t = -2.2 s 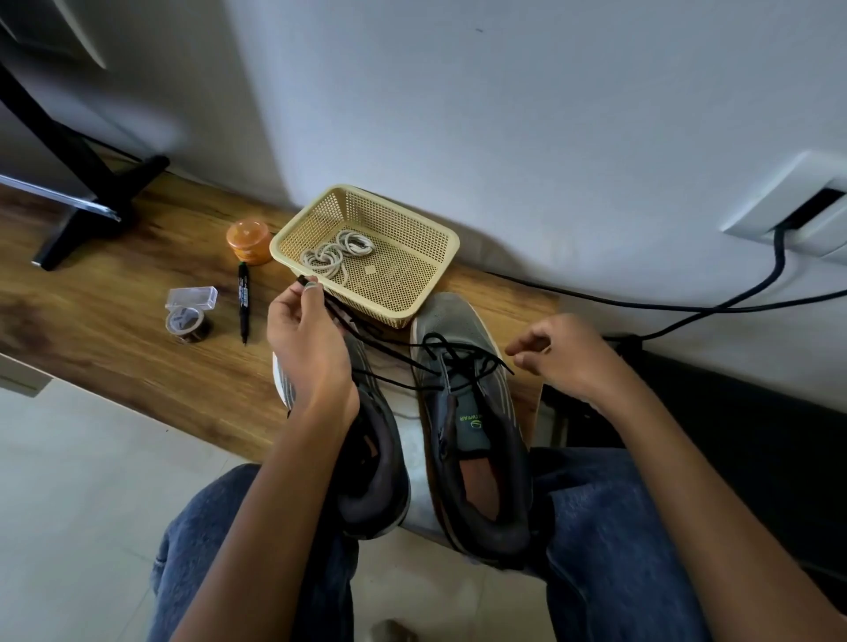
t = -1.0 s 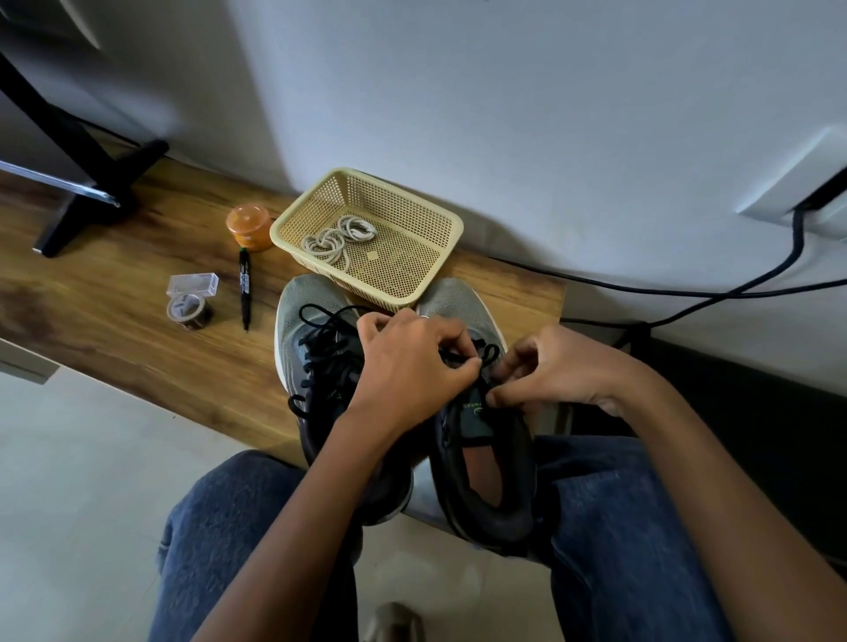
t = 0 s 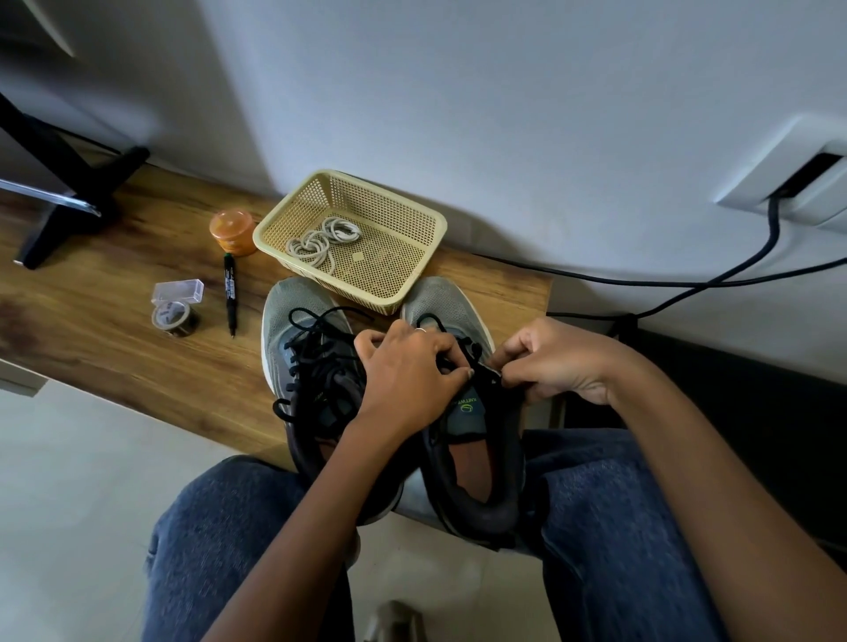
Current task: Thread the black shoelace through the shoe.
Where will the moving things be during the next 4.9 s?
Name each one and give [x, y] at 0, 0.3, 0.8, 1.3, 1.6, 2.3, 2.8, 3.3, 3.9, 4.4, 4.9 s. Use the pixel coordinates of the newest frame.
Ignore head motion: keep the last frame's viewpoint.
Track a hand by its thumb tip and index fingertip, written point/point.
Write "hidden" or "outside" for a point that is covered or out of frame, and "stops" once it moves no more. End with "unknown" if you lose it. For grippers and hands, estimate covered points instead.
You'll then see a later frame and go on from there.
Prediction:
black shoelace: [474, 357] [473, 357] [475, 353] [475, 353] [478, 350] [485, 352] [488, 353] [457, 347] stops
left hand: [477, 355]/[466, 361] [478, 356]/[470, 359] [478, 352]/[467, 352] [483, 357]/[465, 349] [486, 363]/[462, 338] [478, 364]/[458, 335] [477, 362]/[460, 334] [416, 279]/[420, 294] [440, 376]/[406, 388] stops
right hand: [504, 382]/[482, 376] [501, 384]/[483, 379] [487, 358]/[489, 367] [496, 361]/[491, 369] [504, 341]/[500, 353] [636, 273]/[634, 262] [751, 204]/[734, 195] [497, 347]/[488, 351] [542, 290]/[536, 303] [572, 265]/[562, 273] [599, 244]/[590, 247]

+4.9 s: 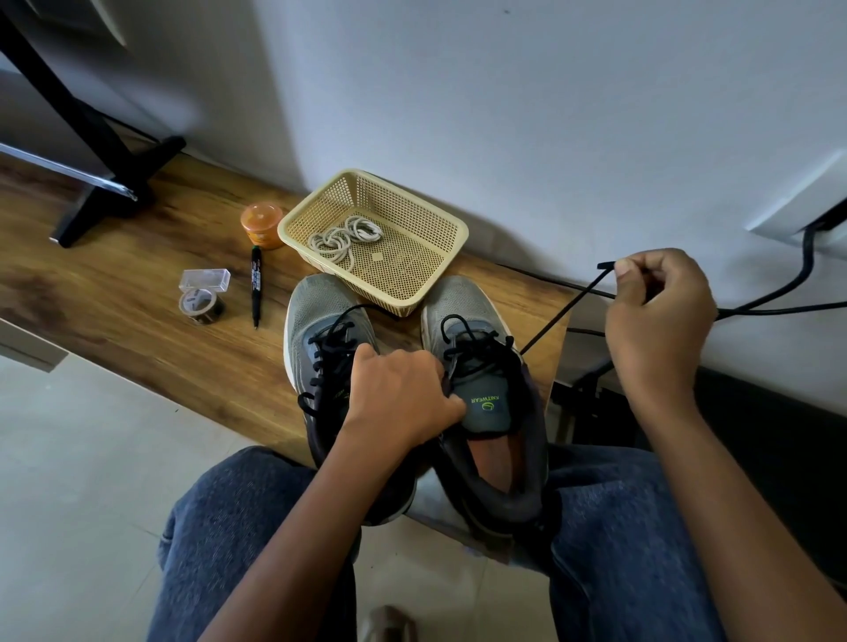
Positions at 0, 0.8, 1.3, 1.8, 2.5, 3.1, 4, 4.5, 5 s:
black shoelace: [482, 349] [493, 349] [495, 346] [502, 346] [495, 347] [495, 346] [496, 349] [495, 347] [488, 352]
left hand: [460, 381]/[425, 391] [482, 337]/[478, 338] [459, 316]/[461, 332] [495, 329]/[474, 358] [488, 353]/[480, 340] [492, 366]/[489, 337] [479, 339]/[481, 345] [494, 350]/[486, 355] [452, 368]/[457, 333]
right hand: [633, 262]/[623, 265] [520, 362]/[515, 355] [531, 347]/[545, 372] [537, 347]/[537, 364] [513, 365]/[521, 361] [510, 358]/[519, 361] [521, 349]/[551, 366] [516, 353]/[547, 370] [530, 355]/[559, 364]

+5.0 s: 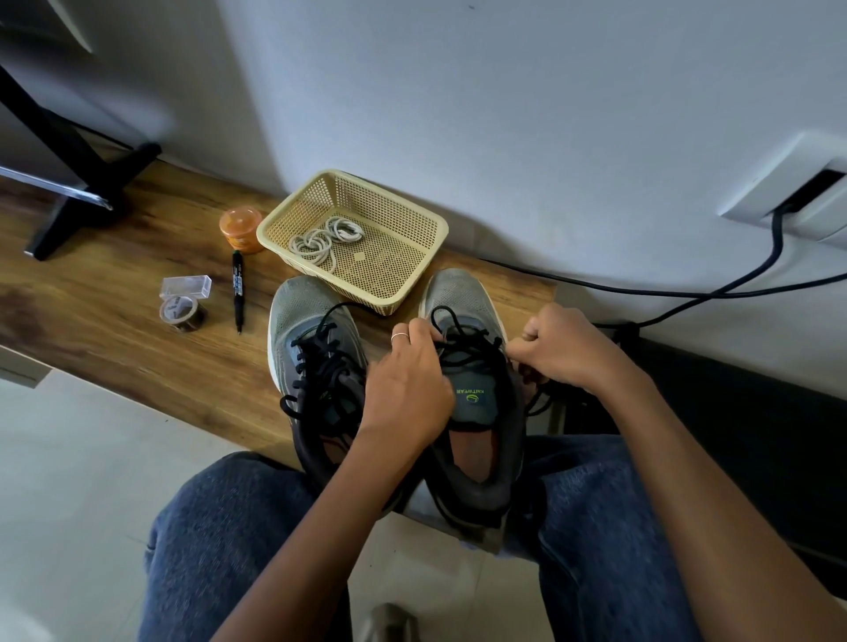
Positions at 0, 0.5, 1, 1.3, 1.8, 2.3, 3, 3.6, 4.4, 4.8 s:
grey and black sneaker: [470, 394] [471, 393] [469, 394] [464, 393] [463, 393] [463, 394] [462, 396] [460, 400] [449, 390] [463, 380]
black shoelace: [470, 347] [472, 343] [472, 344] [450, 343] [440, 348] [436, 349] [435, 341] [431, 345] [444, 340] [449, 333]
left hand: [435, 364]/[439, 330] [440, 358]/[432, 330] [415, 338]/[412, 337] [455, 366]/[432, 366] [421, 370]/[427, 370] [423, 372]/[427, 371] [419, 365]/[427, 371] [420, 362]/[423, 370] [407, 348]/[413, 337] [348, 299]/[336, 295]
right hand: [512, 347]/[539, 355] [523, 338]/[545, 357] [512, 310]/[506, 293] [465, 349]/[465, 342] [447, 368]/[437, 364] [441, 368]/[439, 360] [440, 365]/[477, 346] [449, 371]/[472, 366] [462, 421]/[499, 386] [498, 388]/[515, 393]

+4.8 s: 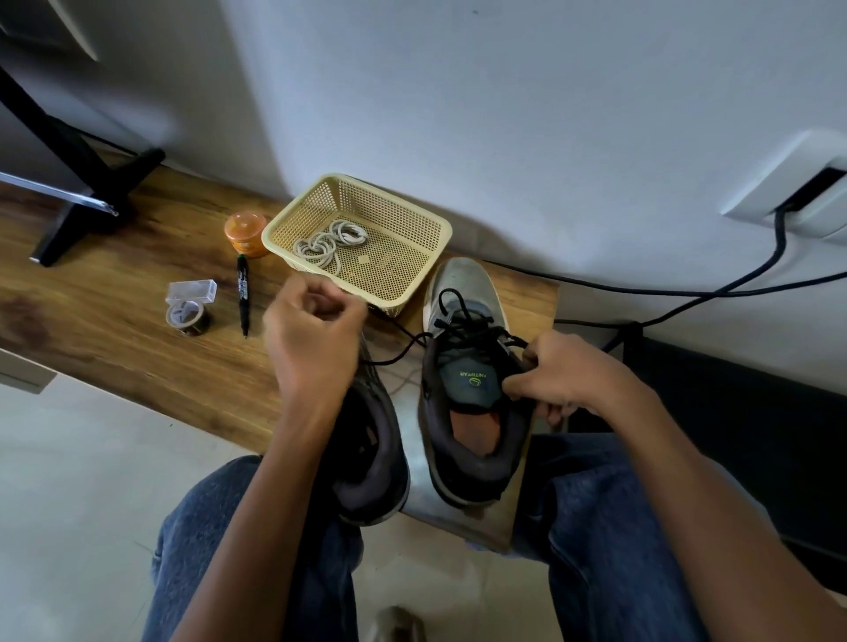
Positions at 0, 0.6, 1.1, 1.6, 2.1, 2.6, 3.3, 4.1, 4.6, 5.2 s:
black shoelace: [457, 334] [461, 332] [462, 326] [466, 327] [462, 328] [463, 328] [461, 326] [442, 323] [447, 319] [439, 319]
left hand: [355, 301]/[345, 297] [420, 336]/[421, 321] [374, 295]/[368, 301] [420, 318]/[416, 313] [424, 322]/[419, 332] [402, 318]/[396, 328] [411, 319]/[411, 338] [410, 263]/[437, 275] [450, 276]/[464, 284] [330, 272]/[351, 262]
right hand: [505, 388]/[522, 394] [501, 383]/[522, 389] [501, 377]/[519, 384] [501, 330]/[501, 325] [502, 330]/[476, 347] [500, 361]/[491, 339] [490, 361]/[481, 338] [457, 307]/[464, 279] [441, 319]/[438, 295] [501, 287]/[485, 310]

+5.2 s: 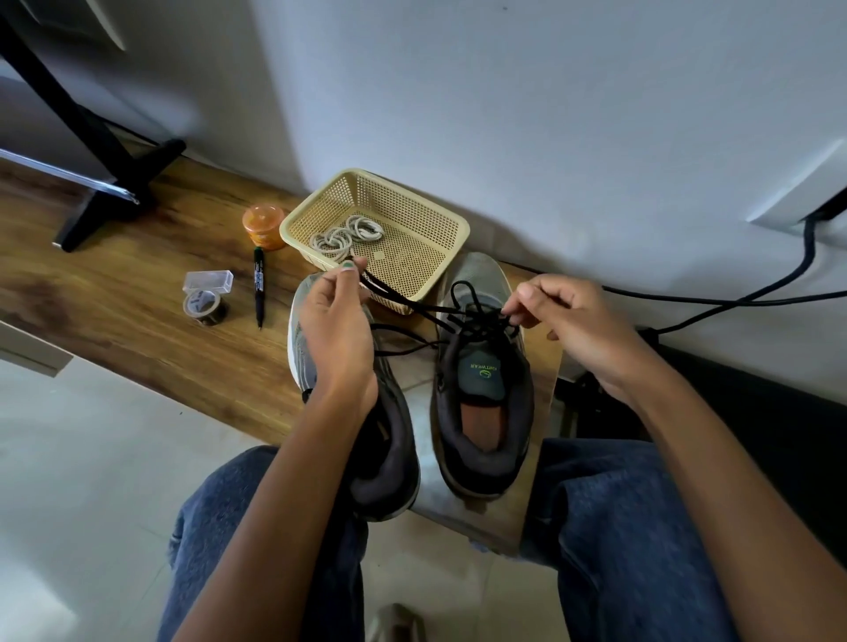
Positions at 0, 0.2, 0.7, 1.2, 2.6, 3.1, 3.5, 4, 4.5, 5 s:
grey and black sneaker: [480, 373] [480, 373] [480, 373] [480, 373] [488, 373] [489, 371] [488, 369] [506, 349] stops
black shoelace: [457, 318] [455, 314] [456, 307] [491, 314] [492, 327] [494, 326] [498, 320] [507, 302] stops
left hand: [348, 267]/[370, 257] [379, 263]/[402, 262] [373, 261]/[389, 261] [498, 308]/[510, 284] [506, 337]/[499, 338] [511, 342]/[506, 341] [512, 343]/[502, 332] [479, 334]/[449, 310] [463, 339]/[449, 328] unknown
right hand: [520, 287]/[504, 310] [488, 312]/[479, 314] [489, 294]/[479, 315] [502, 298]/[505, 299] [525, 373]/[522, 359] [530, 343]/[521, 361] [529, 339]/[526, 347] [577, 311]/[566, 319] [664, 256]/[650, 257] unknown

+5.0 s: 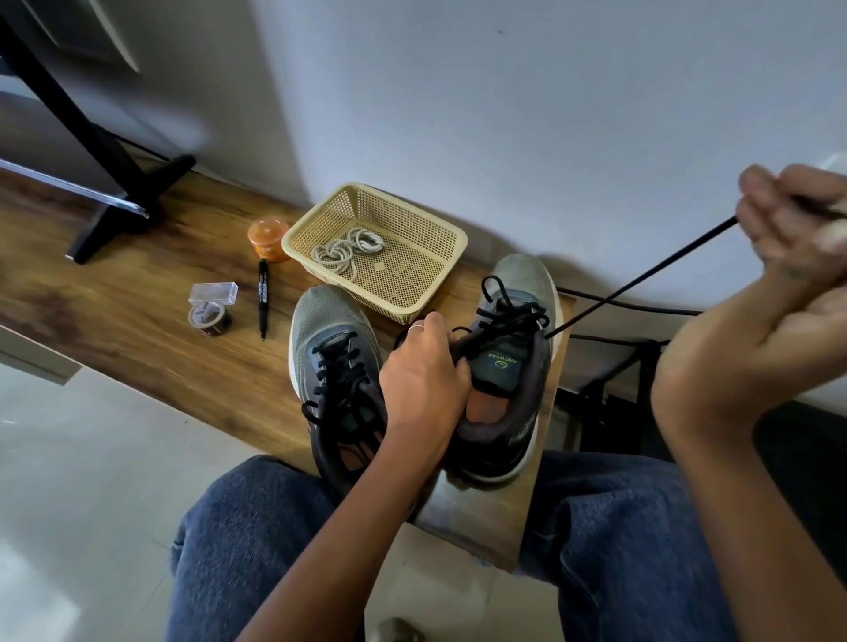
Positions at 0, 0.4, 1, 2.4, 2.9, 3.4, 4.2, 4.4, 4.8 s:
black shoelace: [504, 320] [502, 322] [498, 325] [491, 318] [487, 321] [489, 328] [474, 332] [484, 330] [487, 328]

